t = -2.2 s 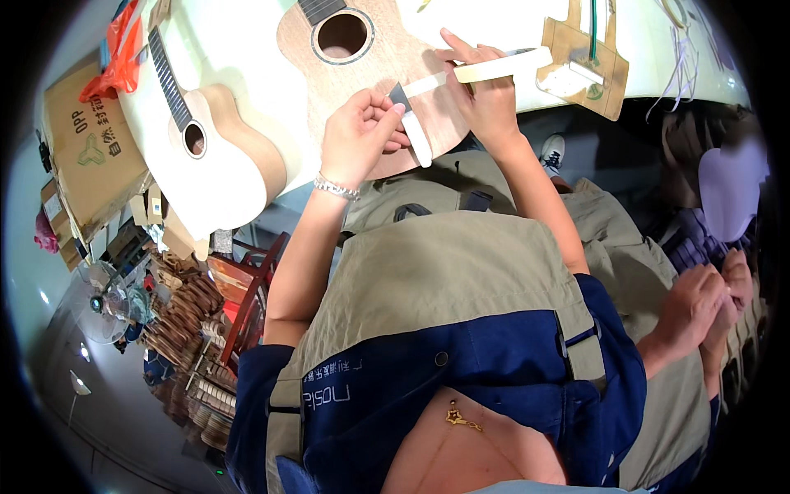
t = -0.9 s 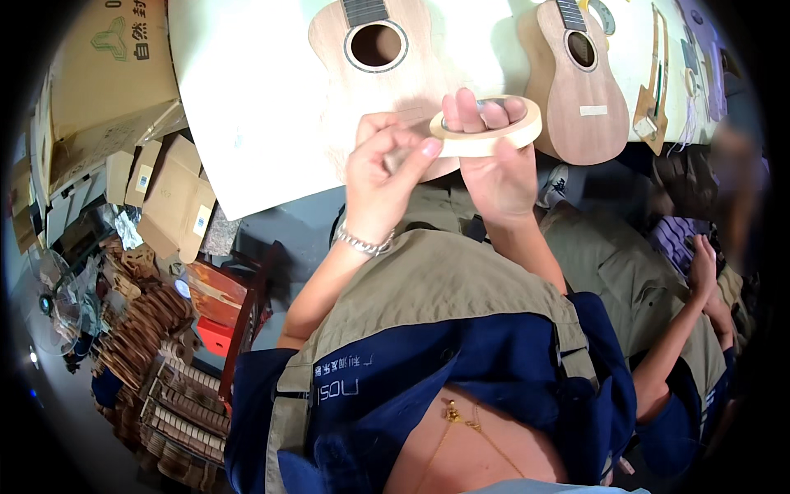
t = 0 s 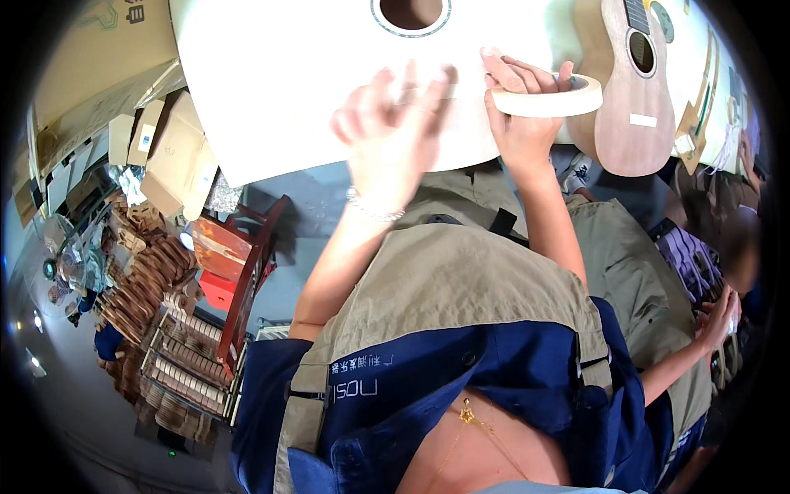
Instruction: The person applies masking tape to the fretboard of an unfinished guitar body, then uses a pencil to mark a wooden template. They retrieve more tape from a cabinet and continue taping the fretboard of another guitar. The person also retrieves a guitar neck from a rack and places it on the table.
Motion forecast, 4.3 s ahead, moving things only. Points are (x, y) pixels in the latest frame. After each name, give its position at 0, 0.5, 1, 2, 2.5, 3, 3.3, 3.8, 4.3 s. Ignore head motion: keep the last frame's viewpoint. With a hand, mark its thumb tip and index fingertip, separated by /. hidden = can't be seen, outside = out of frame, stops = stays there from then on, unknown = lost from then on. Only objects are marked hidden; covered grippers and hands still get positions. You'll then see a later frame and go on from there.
unfinished wooden ukulele: (411, 56) (411, 56) (411, 56) (411, 56) outside outside outside outside outside
narrow cream masking tape roll: (547, 95) (545, 91) (540, 90) (709, 60) (696, 55) stops
steel blade with white handle: (240, 105) (241, 103) (443, 117) (243, 29) hidden hidden hidden hidden hidden
left hand: (418, 117)/(416, 85) (241, 106)/(236, 101) (414, 96)/(405, 91) outside outside outside outside outside outside
right hand: (494, 81)/(484, 55) (490, 81)/(482, 60) (484, 80)/(477, 63) (684, 61)/(691, 58) (727, 229)/(734, 247) (670, 185)/(684, 180) (613, 141)/(641, 144) (608, 142)/(634, 140) (610, 140)/(635, 135)

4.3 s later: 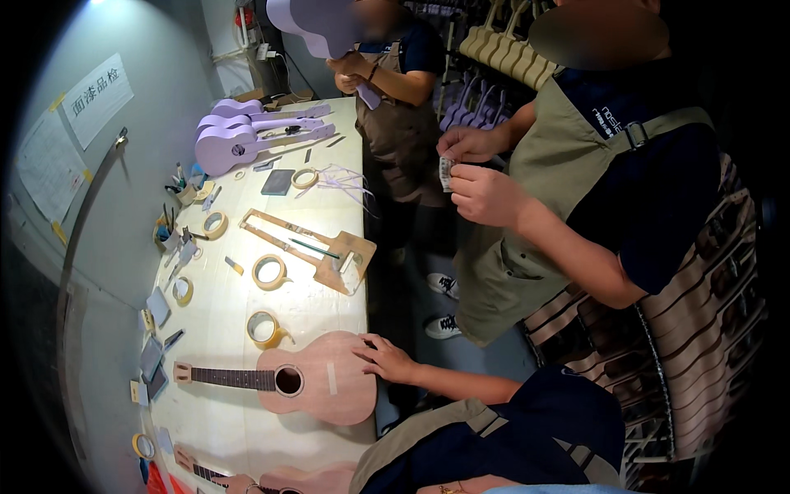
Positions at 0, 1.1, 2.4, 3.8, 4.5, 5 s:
unfinished wooden ukulele: (274, 484) outside outside (326, 493) stops
wide yellow masking tape roll: (264, 329) (264, 329) (263, 328) (296, 366) (295, 374) (301, 385)
left hand: (222, 463)/(211, 472) outside (328, 483)/(315, 458) outside (333, 492)/outside outside
right hand: (364, 371)/(354, 349) (247, 330)/(231, 338) (268, 336)/(269, 326) (296, 384)/(275, 338) (300, 389)/(272, 351) (301, 390)/(282, 373)

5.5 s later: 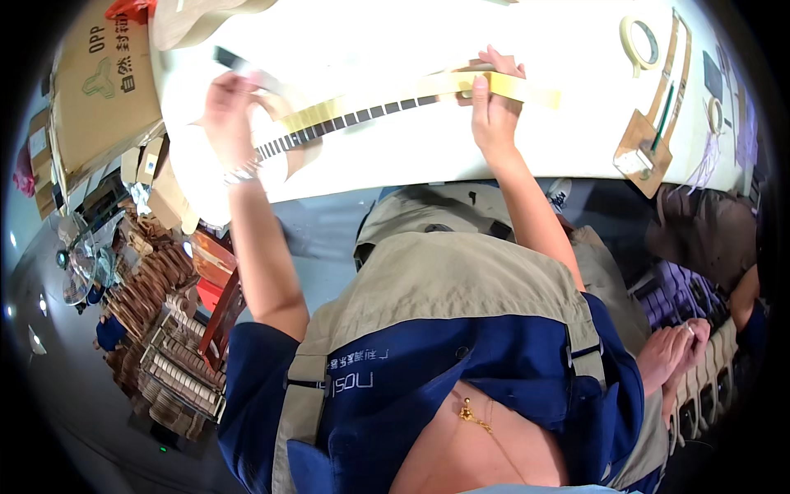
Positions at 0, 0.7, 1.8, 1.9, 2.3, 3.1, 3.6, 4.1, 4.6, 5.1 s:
wide yellow masking tape roll: (506, 86) (487, 171) (529, 71) (529, 70) (522, 70) (517, 78) (514, 80) (528, 56) (543, 14) outside
steel blade with white handle: (244, 69) (420, 89) (416, 151) (416, 151) (416, 151) (404, 137) (421, 103) (354, 33) (327, 27) (327, 27)
left hand: (256, 82)/(245, 79) (425, 110)/(407, 71) (262, 150)/(256, 148) (262, 150)/(257, 149) (290, 167)/(247, 147) (405, 156)/(405, 135) (424, 102)/(405, 76) (360, 48)/(346, 26) (319, 1)/(320, 2) outside
right hand: (472, 76)/(482, 49) (433, 152)/(423, 150) (491, 68)/(551, 28) (491, 68)/(551, 29) (485, 71)/(539, 28) (470, 74)/(517, 36) (467, 76)/(504, 37) (482, 58)/(508, 30) (580, 30)/outside outside

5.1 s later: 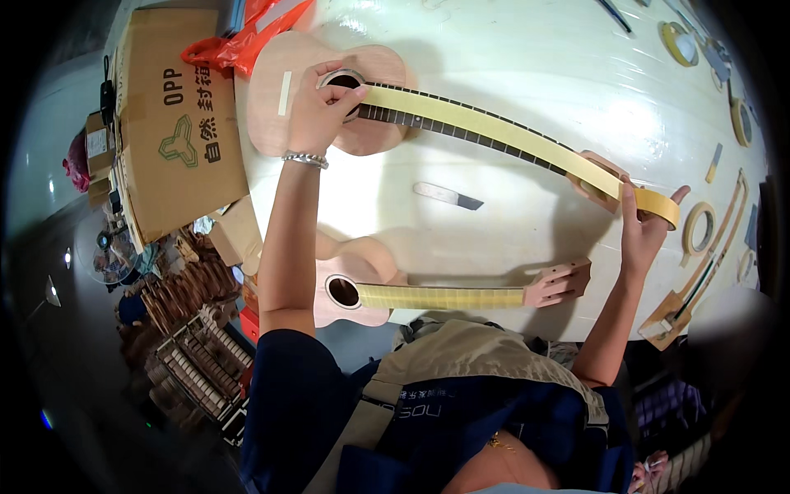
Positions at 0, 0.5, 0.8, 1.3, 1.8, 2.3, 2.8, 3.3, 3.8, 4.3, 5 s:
wide yellow masking tape roll: (650, 205) (648, 205) (643, 206) (641, 204) (637, 205) (640, 209) (630, 236) (658, 216) (643, 202) (643, 200) (632, 204)
steel blade with white handle: (448, 195) (448, 195) (448, 195) (454, 196) (504, 177) (535, 160) (516, 206) (516, 206) (516, 206) (516, 206) (507, 218)
left hand: (364, 89)/(344, 73) (359, 92)/(328, 61) (435, 143)/(409, 82) (441, 199)/(456, 188) (506, 189)/(508, 156) (550, 173)/(549, 129) (544, 229)/(540, 177) (373, 111)/(366, 108) (372, 100)/(364, 89) (403, 149)/(365, 87) (505, 217)/(506, 206)
right hand: (628, 186)/(679, 187) (624, 189)/(669, 187) (619, 185)/(668, 191) (614, 180)/(659, 181) (609, 180)/(637, 171) (605, 185)/(613, 174) (607, 221)/(650, 205) (658, 221)/(685, 195) (617, 182)/(671, 180) (613, 176)/(671, 183) (602, 178)/(643, 168)

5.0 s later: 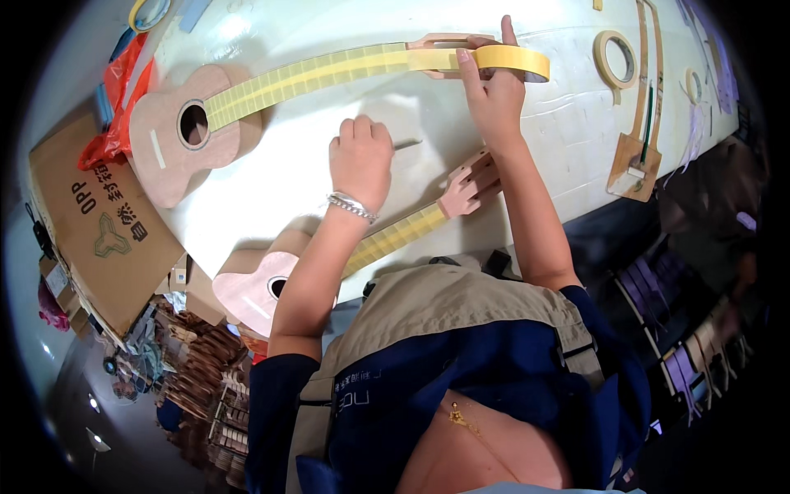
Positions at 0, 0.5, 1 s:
wide yellow masking tape roll: (512, 63) (510, 63) outside
steel blade with white handle: (397, 147) (395, 82) (398, 114)
left hand: (392, 147)/(385, 136) (402, 73)/(381, 46) (377, 120)/(383, 84)
right hand: (460, 55)/(505, 24) (456, 57)/(483, 26) (477, 23)/outside

